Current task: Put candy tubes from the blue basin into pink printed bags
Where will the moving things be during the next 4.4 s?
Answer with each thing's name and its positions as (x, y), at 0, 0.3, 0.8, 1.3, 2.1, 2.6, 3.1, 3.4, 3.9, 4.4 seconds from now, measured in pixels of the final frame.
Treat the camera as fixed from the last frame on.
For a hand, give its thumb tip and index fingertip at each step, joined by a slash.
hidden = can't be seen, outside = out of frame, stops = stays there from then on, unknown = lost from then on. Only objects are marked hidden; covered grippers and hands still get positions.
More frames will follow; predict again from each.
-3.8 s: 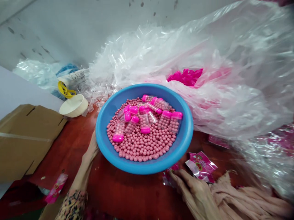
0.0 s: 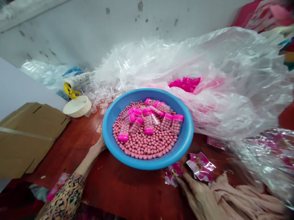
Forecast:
pink printed bag: (173, 174) (173, 174) (173, 174) (173, 174) (169, 187) (167, 201) (126, 175) (116, 158) (121, 146) (139, 147)
candy tube with pink cap: (148, 124) (148, 124) (148, 124) (148, 124) (148, 124) (148, 124) (148, 124) (144, 128) (153, 152) (160, 161)
right hand: (180, 173)/(179, 186) (191, 184)/(185, 187) (224, 219)/(216, 204) (206, 194)/(197, 183) (177, 196)/(176, 183) (188, 219)/(180, 216) (150, 134)/(146, 130) (140, 126)/(138, 118) (155, 163)/(151, 165) (158, 170)/(156, 178)

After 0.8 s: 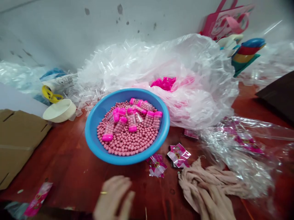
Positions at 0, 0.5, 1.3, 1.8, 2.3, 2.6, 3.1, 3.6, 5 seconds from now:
pink printed bag: (157, 166) (157, 166) (151, 177) (144, 188) (106, 171) (99, 157) (104, 146) (118, 144) (136, 148)
candy tube with pink cap: (132, 122) (132, 122) (132, 122) (132, 122) (132, 122) (128, 126) (132, 147) (139, 154) (146, 166)
left hand: (129, 187)/(130, 179) (172, 196)/(182, 188) (150, 170)/(154, 169) (148, 192)/(148, 191) (97, 166)/(97, 164) (93, 151)/(90, 151) (89, 141)/(95, 135) (110, 137)/(115, 136) (141, 150)/(150, 147)
right hand: (198, 197)/(193, 186) (180, 177)/(174, 171) (157, 184)/(156, 173) (160, 200)/(154, 199) (132, 131)/(129, 128) (124, 125)/(123, 117) (131, 156)/(129, 159) (134, 162)/(135, 170) (140, 171)/(136, 177)

